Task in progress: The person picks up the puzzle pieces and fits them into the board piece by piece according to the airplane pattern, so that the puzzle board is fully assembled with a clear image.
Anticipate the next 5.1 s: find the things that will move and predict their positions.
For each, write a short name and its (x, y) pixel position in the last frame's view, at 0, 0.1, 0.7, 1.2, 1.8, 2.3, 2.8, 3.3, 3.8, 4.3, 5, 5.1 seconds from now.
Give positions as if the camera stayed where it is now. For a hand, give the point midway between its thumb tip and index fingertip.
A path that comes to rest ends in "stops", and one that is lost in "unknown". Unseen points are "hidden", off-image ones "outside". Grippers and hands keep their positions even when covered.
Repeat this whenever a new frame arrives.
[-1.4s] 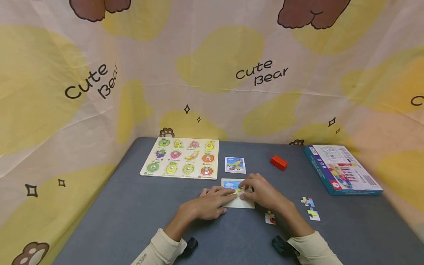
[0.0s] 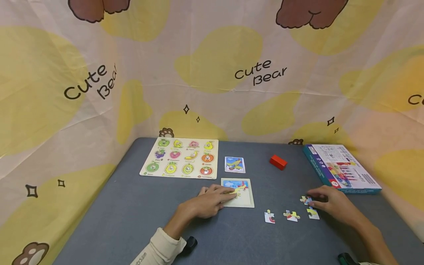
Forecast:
blue and yellow jigsaw piece: (306, 200) (306, 200) (306, 200) (307, 199) (289, 192) (267, 191) (251, 192) (245, 192) stops
right hand: (304, 200) (306, 201) (307, 202) (308, 201) (290, 197) (268, 194) (252, 193) (245, 195) (244, 195) (241, 194) stops

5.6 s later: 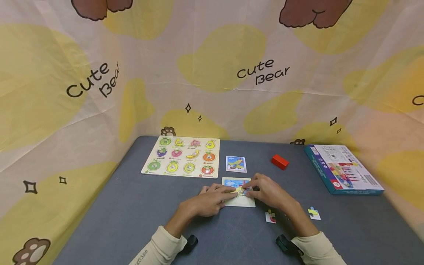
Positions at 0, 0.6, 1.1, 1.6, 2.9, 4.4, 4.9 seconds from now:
white jigsaw piece with red patch: (270, 217) (270, 217) (270, 217) (270, 217) (270, 217) (245, 206) (232, 200)
right hand: (242, 193) (242, 193) (244, 190) (243, 190) (270, 221) (246, 210) (234, 202)

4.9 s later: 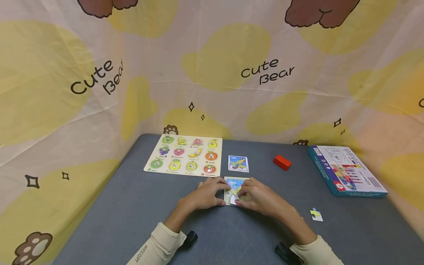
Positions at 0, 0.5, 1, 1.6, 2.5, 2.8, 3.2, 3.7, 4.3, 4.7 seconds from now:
right hand: (236, 202) (232, 200) (230, 201) (230, 201) (229, 200) (230, 199) (241, 197) (270, 206) (292, 218) (295, 221)

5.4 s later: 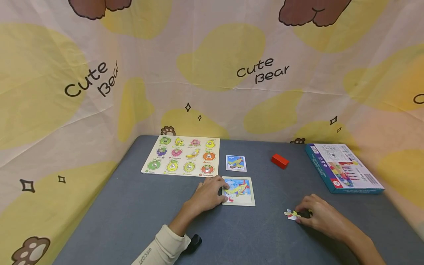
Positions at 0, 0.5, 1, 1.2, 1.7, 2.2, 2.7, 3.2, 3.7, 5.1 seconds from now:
red, yellow and white jigsaw piece: (291, 215) (291, 215) (282, 208) (274, 205) (257, 201) (243, 199) (238, 199) stops
right hand: (293, 220) (293, 220) (283, 213) (276, 210) (258, 205) (245, 202) (239, 200) (237, 201) (235, 201) (238, 198)

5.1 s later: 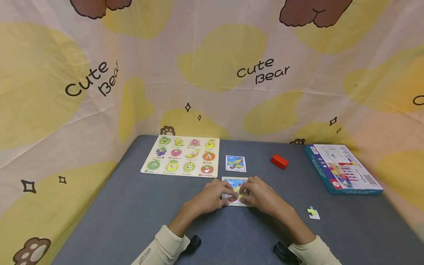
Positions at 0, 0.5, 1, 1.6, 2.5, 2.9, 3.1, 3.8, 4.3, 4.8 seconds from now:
yellow and white jigsaw piece: (313, 213) (313, 213) (313, 213) (313, 212) (313, 213) (312, 212) (307, 211) (264, 203) (248, 199) (245, 198)
right hand: (238, 199) (241, 198) (270, 200) (306, 211) (315, 218) (313, 217) (308, 216) (264, 207) (250, 202) (246, 200)

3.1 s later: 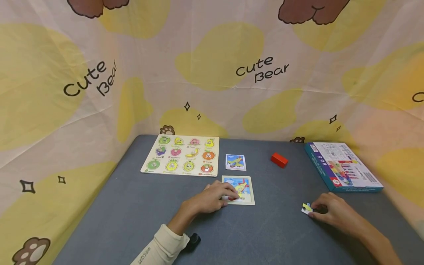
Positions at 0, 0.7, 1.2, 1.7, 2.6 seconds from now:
yellow and white jigsaw piece: (307, 209) (264, 201) (248, 197) stops
right hand: (308, 214) (264, 206) (250, 201) (246, 199) (244, 198)

